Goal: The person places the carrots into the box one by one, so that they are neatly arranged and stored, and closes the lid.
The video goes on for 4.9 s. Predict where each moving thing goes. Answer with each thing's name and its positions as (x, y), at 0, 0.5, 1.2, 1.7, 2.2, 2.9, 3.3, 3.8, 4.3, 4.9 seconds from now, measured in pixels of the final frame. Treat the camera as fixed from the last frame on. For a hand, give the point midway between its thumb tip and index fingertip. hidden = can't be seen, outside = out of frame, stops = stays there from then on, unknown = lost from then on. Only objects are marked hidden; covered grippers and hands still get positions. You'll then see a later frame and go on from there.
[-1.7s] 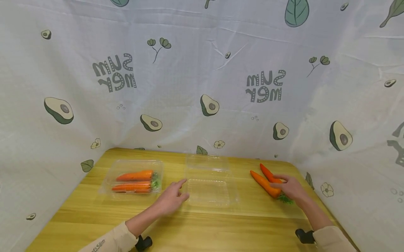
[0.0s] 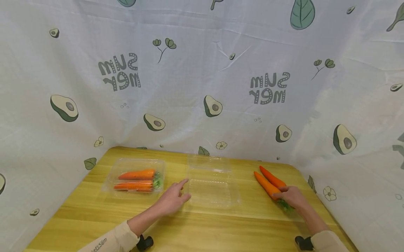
light orange carrot: (268, 185) (265, 187) (262, 182) (255, 173) (241, 170) (224, 173) (214, 177) (210, 181) stops
right hand: (284, 193) (281, 194) (278, 189) (272, 179) (257, 176) (240, 178) (230, 180) (227, 184) (226, 183) (242, 172)

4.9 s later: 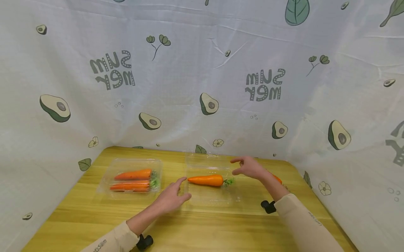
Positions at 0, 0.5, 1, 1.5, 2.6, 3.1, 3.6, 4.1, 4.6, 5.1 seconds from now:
dark orange carrot: (277, 180) (277, 180) (277, 180) (270, 176) (263, 171) (251, 166) (235, 169) (219, 177) (208, 187) (206, 190)
right hand: (239, 169) (262, 165) (277, 169) (282, 177) (280, 178) (269, 174) (252, 175) (237, 182) (226, 190) (227, 193)

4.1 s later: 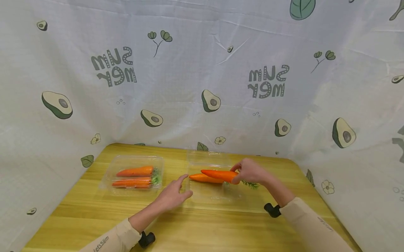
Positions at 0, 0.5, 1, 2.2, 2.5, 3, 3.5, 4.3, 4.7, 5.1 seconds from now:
dark orange carrot: (221, 175) (210, 185) (208, 188) (213, 187) stops
left hand: (197, 184) (197, 184) (197, 184) (199, 164) (199, 165) (199, 161) (198, 155) (197, 153) (198, 162) (197, 171)
right hand: (239, 180) (228, 188) (229, 191) (238, 164) (237, 165) (236, 165) (239, 163) (243, 161) (246, 165) (245, 172)

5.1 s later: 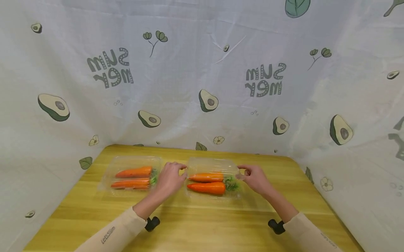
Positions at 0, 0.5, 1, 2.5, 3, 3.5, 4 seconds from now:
left hand: (194, 171) (192, 178) (194, 184) (196, 192) (197, 190) stops
right hand: (243, 172) (246, 179) (247, 184) (243, 195) (241, 189) stops

